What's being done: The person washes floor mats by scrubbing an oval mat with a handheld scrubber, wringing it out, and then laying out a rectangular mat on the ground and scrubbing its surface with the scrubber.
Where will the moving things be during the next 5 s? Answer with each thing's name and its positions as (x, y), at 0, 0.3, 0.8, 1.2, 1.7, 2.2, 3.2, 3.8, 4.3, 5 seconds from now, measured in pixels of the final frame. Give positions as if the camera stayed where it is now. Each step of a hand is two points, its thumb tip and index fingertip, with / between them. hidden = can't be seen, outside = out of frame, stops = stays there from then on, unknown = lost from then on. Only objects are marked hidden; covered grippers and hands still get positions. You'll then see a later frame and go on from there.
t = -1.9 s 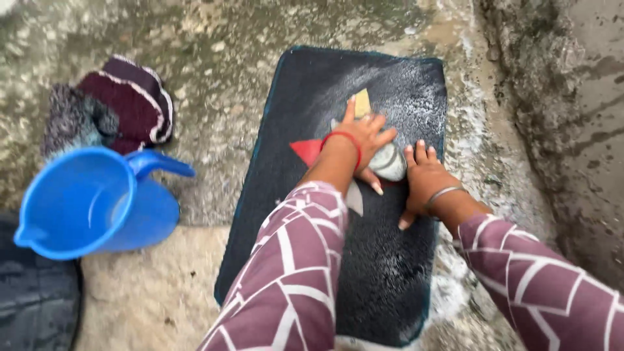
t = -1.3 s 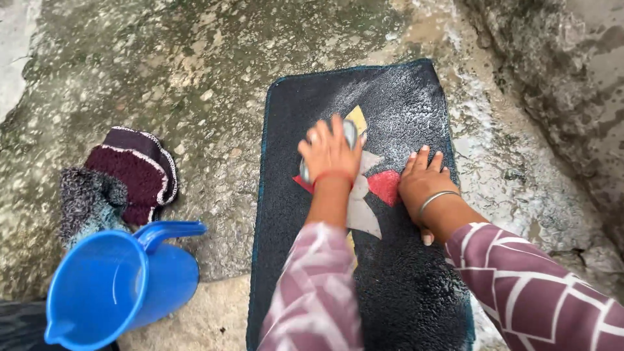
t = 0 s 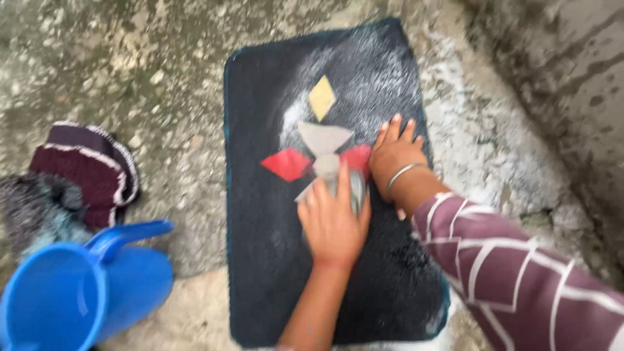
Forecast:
grey oval handheld scrubber: (346, 193) (296, 103) (299, 101) (344, 190) (354, 201) (342, 171) (358, 155) (359, 195) (311, 192) (292, 210)
left hand: (364, 182)/(337, 150) (330, 97)/(303, 72) (325, 96)/(301, 66) (351, 197)/(338, 163) (364, 201)/(341, 159) (363, 168)/(339, 134) (377, 162)/(358, 120) (377, 194)/(368, 148) (332, 198)/(313, 155) (311, 222)/(299, 185)
right hand: (409, 206)/(388, 120) (406, 208)/(387, 118) (405, 212)/(384, 122) (400, 203)/(385, 118) (406, 205)/(387, 120) (414, 213)/(387, 117) (394, 203)/(378, 105) (401, 206)/(382, 103) (401, 203)/(380, 99) (369, 174)/(379, 113)

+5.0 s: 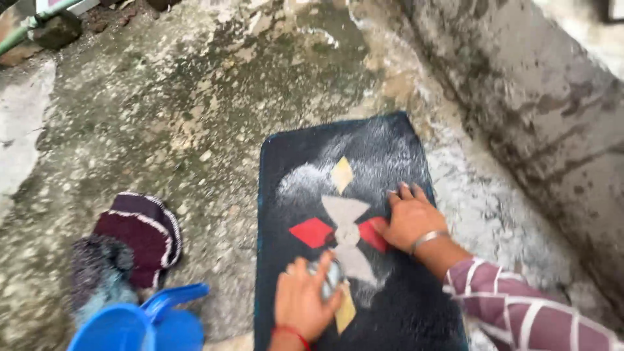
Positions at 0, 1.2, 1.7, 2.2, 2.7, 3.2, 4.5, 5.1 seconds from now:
grey oval handheld scrubber: (324, 278) (389, 128) (417, 126) (376, 142) (323, 171) (297, 191) (269, 170) (302, 169)
left hand: (341, 291)/(330, 254) (406, 138)/(396, 104) (435, 135)/(431, 102) (391, 148)/(381, 116) (340, 176)/(325, 144) (320, 191)/(303, 161) (287, 172)/(266, 154) (323, 170)/(303, 152)
right hand: (395, 244)/(401, 189) (369, 207)/(386, 175) (374, 209)/(384, 192) (375, 204)/(390, 178) (375, 199)/(388, 171) (374, 199)/(388, 165) (374, 193)/(387, 160) (374, 192)/(387, 159)

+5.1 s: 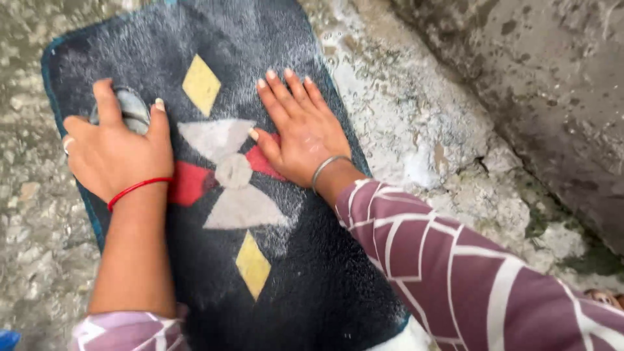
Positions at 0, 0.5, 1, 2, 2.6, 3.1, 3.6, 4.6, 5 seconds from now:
black rectangular mat with flower pattern: (234, 174) (234, 174) (234, 174) (234, 174) (234, 174) (220, 209) (212, 272) hidden outside
grey oval handheld scrubber: (125, 117) (189, 146) (231, 176) (236, 188) (285, 282) outside outside hidden hidden
left hand: (165, 112)/(116, 86) (213, 150)/(172, 109) (255, 171)/(216, 133) (268, 173)/(217, 146) (208, 329)/(164, 320) outside outside unknown
right hand: (254, 130)/(261, 78) (256, 128)/(259, 83) (256, 125)/(253, 83) (256, 134)/(246, 92) (211, 306)/(245, 218) outside/(306, 325) outside unknown

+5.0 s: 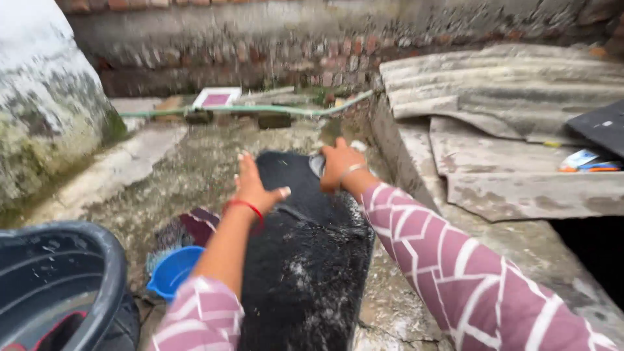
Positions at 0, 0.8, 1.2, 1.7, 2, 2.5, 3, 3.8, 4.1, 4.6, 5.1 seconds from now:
grey oval handheld scrubber: (320, 166) (331, 294) (321, 308) (326, 288) (299, 290) (266, 285) (248, 283) (335, 240) (306, 312) (314, 305) (298, 241)
left hand: (289, 189)/(238, 150) (291, 344)/(250, 311) (313, 344)/(265, 307) (316, 341)/(270, 305) (298, 324)/(255, 302) (285, 317)/(237, 308) (282, 314)/(235, 307) (278, 314)/(233, 307) (279, 317)/(234, 307) (302, 260)/(285, 248) (311, 265)/(282, 242)
right hand: (331, 189)/(327, 156) (334, 315)/(327, 277) (334, 329)/(311, 309) (333, 309)/(316, 290) (296, 312)/(289, 291) (267, 303)/(256, 284) (250, 300)/(244, 280) (327, 247)/(332, 232) (307, 324)/(298, 300) (320, 318)/(305, 300) (296, 249)/(296, 234)

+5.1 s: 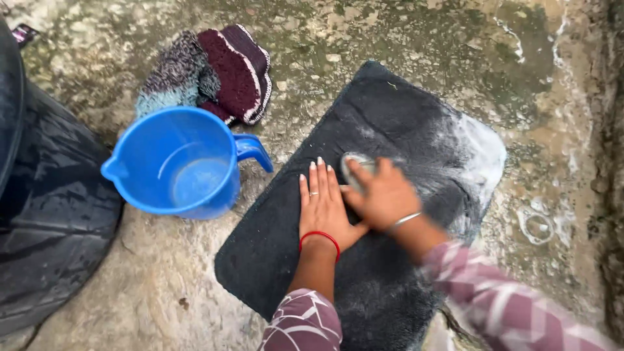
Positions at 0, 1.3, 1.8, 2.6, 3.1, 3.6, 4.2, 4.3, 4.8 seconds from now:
grey oval handheld scrubber: (359, 174) (413, 70) (438, 83) (439, 175) (440, 240) outside (356, 338) (387, 294) (350, 256)
left hand: (370, 223)/(328, 167) (381, 211)/(331, 161) (378, 212)/(334, 160) (373, 204)/(331, 160) (372, 207)/(333, 163) (337, 276)/(320, 238) outside/(252, 305) outside/(244, 304) (257, 334)/(224, 302)
right hand: (351, 188)/(357, 158) (392, 81)/(411, 64) (416, 90)/(433, 73) (431, 195)/(430, 163) (426, 250)/(431, 214) outside/(375, 330) outside/(334, 336) (368, 329)/(359, 292) (332, 291)/(324, 252)

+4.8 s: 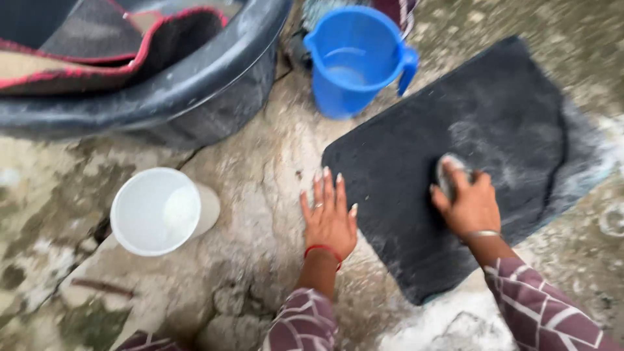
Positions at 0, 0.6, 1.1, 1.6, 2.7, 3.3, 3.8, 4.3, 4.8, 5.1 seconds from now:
grey oval handheld scrubber: (452, 177) (377, 158) (341, 147) (343, 172) (402, 229) (445, 263) (447, 288) (434, 289) (419, 232) (400, 265)
left hand: (353, 209)/(337, 177) (356, 209)/(329, 174) (362, 207)/(334, 186) (359, 218)/(340, 190) (354, 213)/(339, 179) (413, 232)/(408, 194) (401, 277)/(408, 196) (400, 253)/(407, 210) (424, 270)/(405, 233) (461, 199)/(439, 162)
right hand: (423, 200)/(430, 169) (361, 188)/(369, 153) (333, 178)/(335, 143) (337, 199)/(337, 164) (397, 257)/(387, 217) (439, 291)/(436, 251) (433, 309)/(432, 276) (418, 306)/(427, 263) (422, 275)/(425, 266) outside

